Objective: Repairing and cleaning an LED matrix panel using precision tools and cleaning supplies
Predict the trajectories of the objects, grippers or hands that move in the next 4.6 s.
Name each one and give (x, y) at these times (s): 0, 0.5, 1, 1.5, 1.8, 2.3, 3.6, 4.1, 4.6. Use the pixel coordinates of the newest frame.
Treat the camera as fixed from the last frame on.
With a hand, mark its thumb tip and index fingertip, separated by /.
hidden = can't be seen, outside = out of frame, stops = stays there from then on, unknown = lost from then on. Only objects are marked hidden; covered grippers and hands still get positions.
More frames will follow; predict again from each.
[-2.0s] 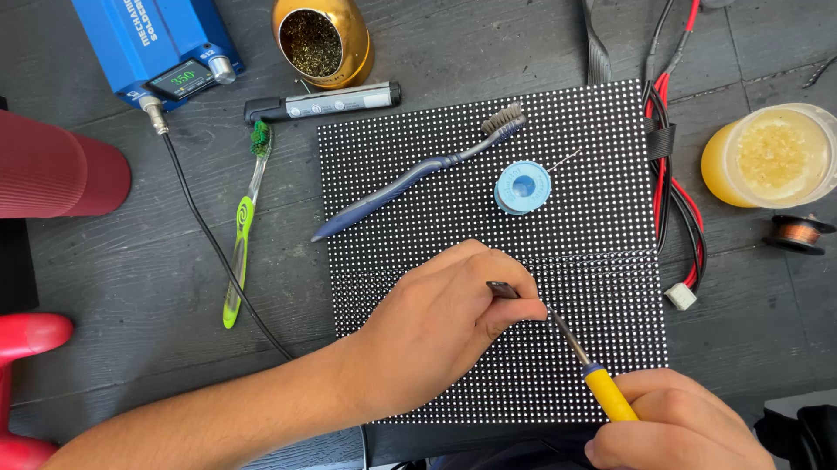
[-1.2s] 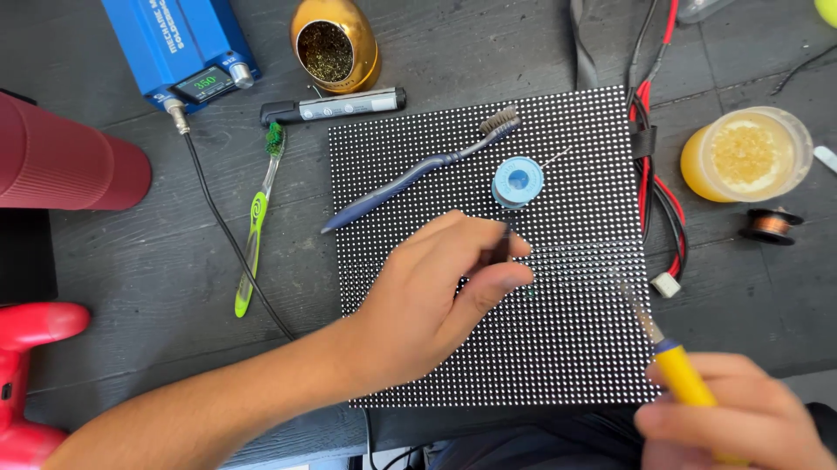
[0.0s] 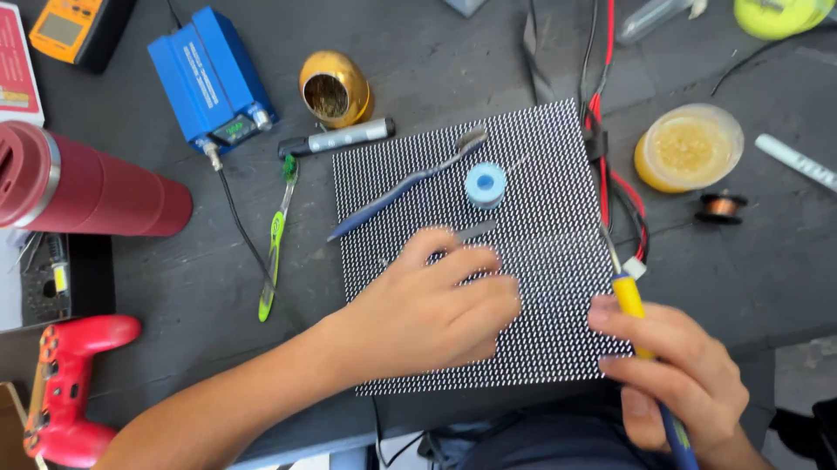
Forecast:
yellow and blue soldering iron: (642, 339) (637, 339) (639, 339) (673, 361) (613, 455) (111, 339) outside hidden hidden
left hand: (488, 306)/(493, 312) (488, 305)/(489, 303) (482, 297)/(462, 292) (458, 300)/(406, 278) outside (173, 406)/(157, 372) outside unknown
right hand: (634, 388)/(608, 363) (631, 382)/(603, 363) (631, 393)/(602, 361) (684, 440)/(645, 374) outside/(592, 381) outside/(549, 432) (558, 453)/(570, 408) (540, 445)/(562, 417) (557, 445)/(576, 416)

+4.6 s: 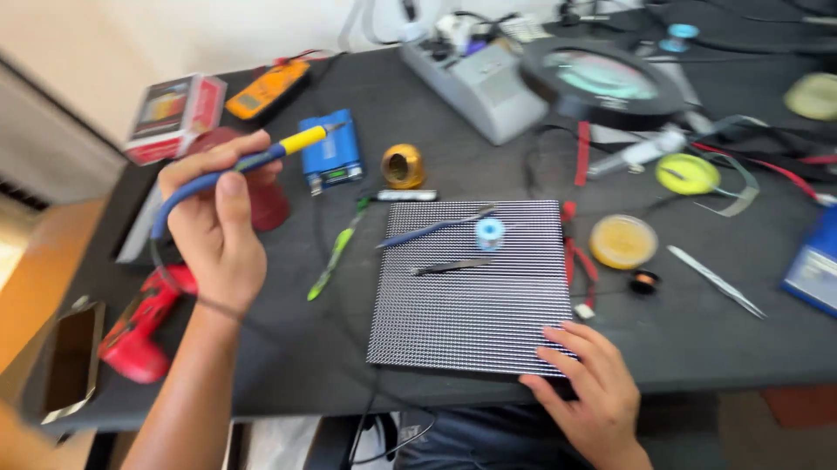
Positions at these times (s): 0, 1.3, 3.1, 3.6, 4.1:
yellow and blue soldering iron: (268, 154) outside hidden hidden hidden
dark blue toothbrush: (438, 226) (438, 226) hidden (431, 228) (421, 259)
clear spray bottle: hidden outside hidden hidden (563, 358)
left hand: (228, 177)/(227, 161) outside (486, 250)/(487, 219) (418, 236)/(411, 229) (407, 243)/(388, 253)
right hand: (525, 375)/(540, 352) outside unknown

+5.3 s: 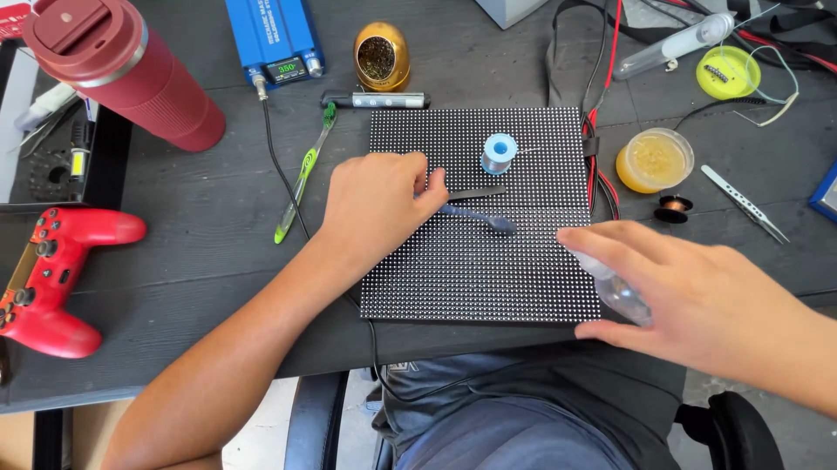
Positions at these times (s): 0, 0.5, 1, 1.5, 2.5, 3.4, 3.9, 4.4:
dark blue toothbrush: (438, 209) (454, 218) (455, 212) (438, 198) (362, 192) (331, 232) (340, 216) (382, 208)
clear spray bottle: (617, 290) (602, 296) (602, 298) (604, 290) (676, 314) (700, 273) (711, 254) (711, 254)
left hand: (436, 171)/(408, 195) (444, 177)/(420, 196) (448, 179)/(427, 197) (435, 179)/(421, 192) (348, 152)/(326, 176) (318, 201)/(288, 213) (337, 183)/(305, 206) (400, 191)/(345, 202)
right hand: (586, 333)/(564, 235) (588, 329)/(566, 249) (589, 328)/(569, 247) (586, 328)/(571, 247) (605, 343)/(626, 247) unknown

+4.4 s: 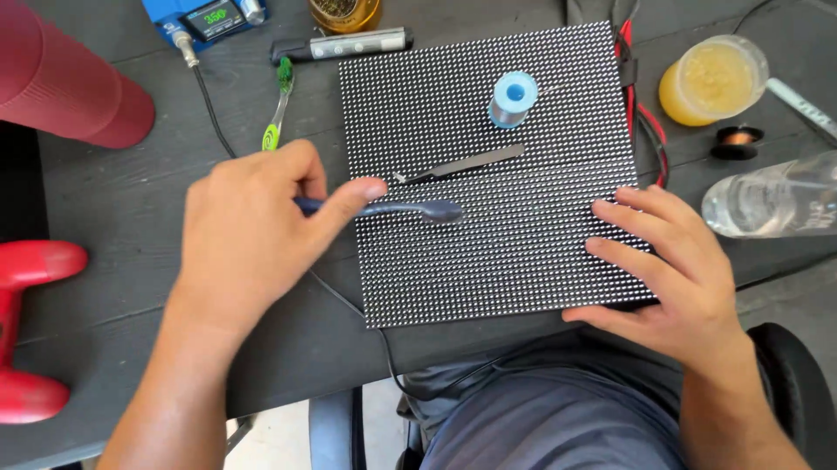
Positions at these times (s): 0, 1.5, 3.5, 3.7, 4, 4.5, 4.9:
dark blue toothbrush: (356, 209) (286, 176) (303, 175) stops
silver straight tweezers: (806, 108) hidden hidden outside (476, 309) (366, 239) (374, 255)
left hand: (375, 184)/(306, 207) (295, 183)/(261, 177) (371, 218)/(362, 191) (475, 382)/(502, 284) (492, 335)/(498, 321) (404, 263)/(408, 246) (406, 278)/(416, 273)

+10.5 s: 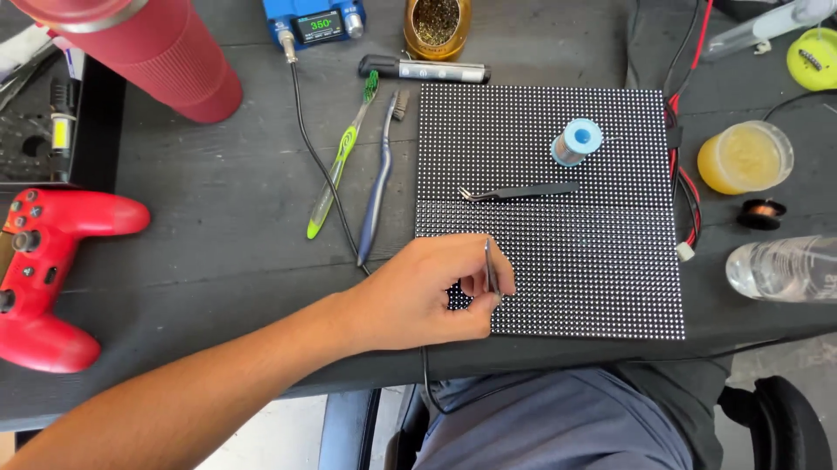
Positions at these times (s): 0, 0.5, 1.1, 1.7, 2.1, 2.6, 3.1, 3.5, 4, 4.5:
left hand: (487, 301)/(499, 293) (482, 292)/(496, 284) (493, 283)/(504, 281) (494, 285)/(508, 280) (496, 287)/(508, 282) (495, 287)/(510, 282) (496, 284)/(507, 282) (491, 285)/(500, 279) (478, 284)/(488, 282) (468, 281)/(477, 278)

